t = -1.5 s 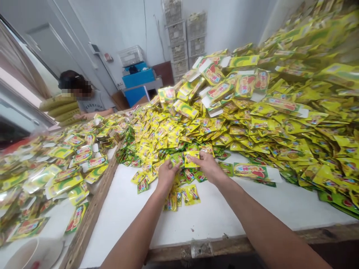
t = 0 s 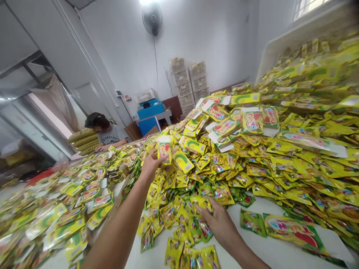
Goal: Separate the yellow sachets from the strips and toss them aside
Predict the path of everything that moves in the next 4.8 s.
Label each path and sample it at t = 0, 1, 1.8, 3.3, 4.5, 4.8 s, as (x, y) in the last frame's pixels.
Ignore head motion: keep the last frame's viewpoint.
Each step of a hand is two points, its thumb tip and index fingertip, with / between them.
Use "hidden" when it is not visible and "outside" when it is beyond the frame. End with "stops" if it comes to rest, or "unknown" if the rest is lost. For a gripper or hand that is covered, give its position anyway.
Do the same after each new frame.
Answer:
yellow-green carton sleeve: (164, 149) (173, 253) (169, 262) (85, 210) hidden hidden
yellow-green carton sleeve: (183, 161) hidden hidden (194, 243) (154, 252) outside
yellow sachet: (203, 205) (195, 217) (186, 217) hidden hidden hidden
yellow sachet: hidden hidden hidden hidden (184, 231) (160, 248)
left hand: (170, 155)/(163, 149) (166, 246)/(163, 236) (170, 255)/(169, 238) (97, 200)/(91, 199) (156, 258)/(159, 249) outside/(153, 256)
right hand: (196, 202)/(196, 196) (188, 219)/(190, 204) (181, 221)/(188, 218) (206, 263)/(193, 230) (178, 226)/(184, 225) (154, 252)/(170, 245)

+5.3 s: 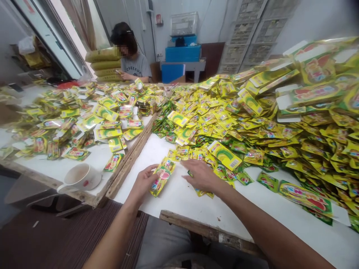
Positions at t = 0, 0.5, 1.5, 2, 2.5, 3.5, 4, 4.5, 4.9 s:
yellow-green carton sleeve: (162, 178) (171, 179) (212, 176) (208, 175) (212, 177) hidden hidden hidden hidden
yellow-green carton sleeve: (224, 155) (224, 155) (224, 155) (224, 155) (224, 155) (224, 154) (211, 163) (213, 173) (215, 177)
green sachet: hidden (197, 174) (231, 162) (222, 158) (225, 163) hidden hidden hidden hidden
green sachet: hidden hidden hidden hidden hidden hidden (234, 156) (231, 162) (237, 168)
left hand: (164, 173)/(162, 166) (177, 171)/(171, 161) (218, 168)/(210, 157) (213, 167)/(207, 157) (215, 170)/(211, 159) unknown
right hand: (184, 174)/(179, 165) (198, 180)/(196, 178) (227, 165)/(227, 159) (227, 159)/(225, 153) (226, 163)/(224, 162) (231, 164)/(237, 150) (231, 156)/(229, 146) (239, 160)/(232, 157) (245, 162)/(233, 162)

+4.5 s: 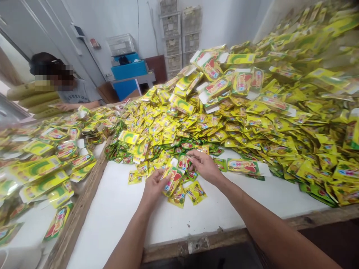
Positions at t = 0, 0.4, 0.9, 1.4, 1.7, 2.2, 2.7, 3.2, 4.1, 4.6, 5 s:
yellow-green carton sleeve: (172, 180) (174, 183) (174, 182) (173, 181) (173, 182) (174, 183) (173, 188) (175, 185) hidden hidden hidden
yellow sachet: (202, 150) (202, 150) (202, 150) (202, 150) (202, 150) (195, 159) (189, 170) (187, 167) hidden hidden hidden
yellow-green sachets: hidden hidden hidden hidden hidden hidden hidden hidden hidden (183, 175) (178, 171)
left hand: (172, 174)/(169, 172) (174, 177)/(172, 174) (175, 176)/(172, 172) (171, 175)/(171, 170) (173, 175)/(174, 169) (173, 175)/(174, 173) (173, 179)/(175, 176) (176, 177)/(177, 173) unknown
right hand: (189, 158)/(183, 157) (191, 159)/(184, 162) (188, 161)/(190, 164) (191, 162)/(193, 166) (184, 166)/(186, 171) (191, 157)/(191, 156) (186, 172)/(184, 171) (183, 171)/(186, 165) (194, 157)/(197, 161) (195, 171)/(186, 167) (183, 169)/(180, 165)

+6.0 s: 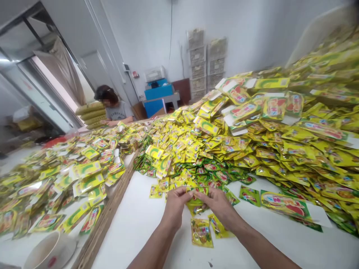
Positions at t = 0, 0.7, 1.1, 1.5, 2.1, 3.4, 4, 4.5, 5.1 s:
yellow-green carton sleeve: (206, 126) (200, 154) (195, 174) (189, 197) (196, 204) hidden hidden hidden hidden
yellow-green sachets: (196, 197) (215, 184) (215, 183) (203, 197) hidden hidden hidden hidden hidden
yellow sachet: hidden hidden hidden hidden hidden hidden (212, 177) (211, 187) (204, 187)
right hand: (194, 191)/(197, 197) (211, 180)/(210, 183) (214, 178)/(210, 177) (200, 191)/(201, 193) (203, 188)/(208, 191) (209, 183)/(206, 181) (216, 179)/(213, 175) (216, 186)/(213, 181) (203, 183)/(212, 188)

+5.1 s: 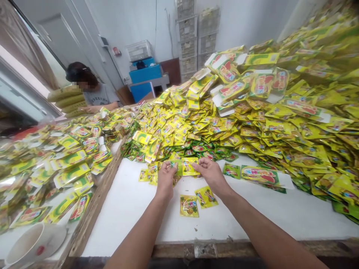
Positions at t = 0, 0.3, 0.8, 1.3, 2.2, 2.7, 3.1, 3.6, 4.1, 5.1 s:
yellow-green carton sleeve: hidden hidden (203, 83) (188, 110) (176, 170) (181, 176) (179, 174) (177, 175) (176, 177) (112, 152)
yellow sachet: (190, 167) (191, 166) (201, 161) (208, 155) (198, 161) (197, 161) (196, 164) (188, 163) hidden hidden
left hand: (179, 162)/(173, 163) (190, 162)/(183, 162) (198, 95)/(189, 90) (186, 114)/(183, 112) (178, 174)/(175, 165) (178, 173)/(178, 162) (177, 171)/(177, 167) (175, 168)/(174, 163) (170, 167)/(173, 165) (113, 151)/(103, 150)
right hand: (190, 163)/(198, 167) (191, 162)/(193, 164) (201, 157)/(199, 156) (207, 153)/(203, 152) (194, 161)/(194, 160) (193, 164)/(195, 158) (193, 163)/(192, 163) (191, 163)/(192, 164) (188, 167)/(190, 169) (206, 161)/(204, 159)

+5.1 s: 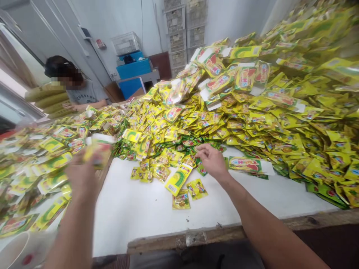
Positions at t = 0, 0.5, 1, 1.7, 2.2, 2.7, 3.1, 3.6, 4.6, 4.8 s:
yellow-green carton sleeve: (178, 179) (182, 178) (169, 173) (173, 178) (176, 181) (171, 182) (174, 185) (173, 182) hidden hidden
green sachet: hidden hidden hidden hidden (199, 153) (194, 157) (186, 172) (181, 172) hidden hidden
left hand: (101, 151)/(89, 151) (187, 184)/(178, 172) (172, 177)/(168, 168) (174, 171)/(176, 169) (178, 175)/(175, 170) (175, 175)/(174, 172) (179, 180)/(178, 175) (177, 175)/(175, 170) unknown
right hand: (197, 155)/(194, 153) (187, 161)/(194, 163) (189, 157)/(195, 160) (183, 158)/(189, 160) (195, 158)/(200, 162) (192, 159)/(190, 155) (188, 173)/(184, 173) (182, 169)/(179, 159) (190, 177)/(193, 171) (194, 191)/(195, 183)

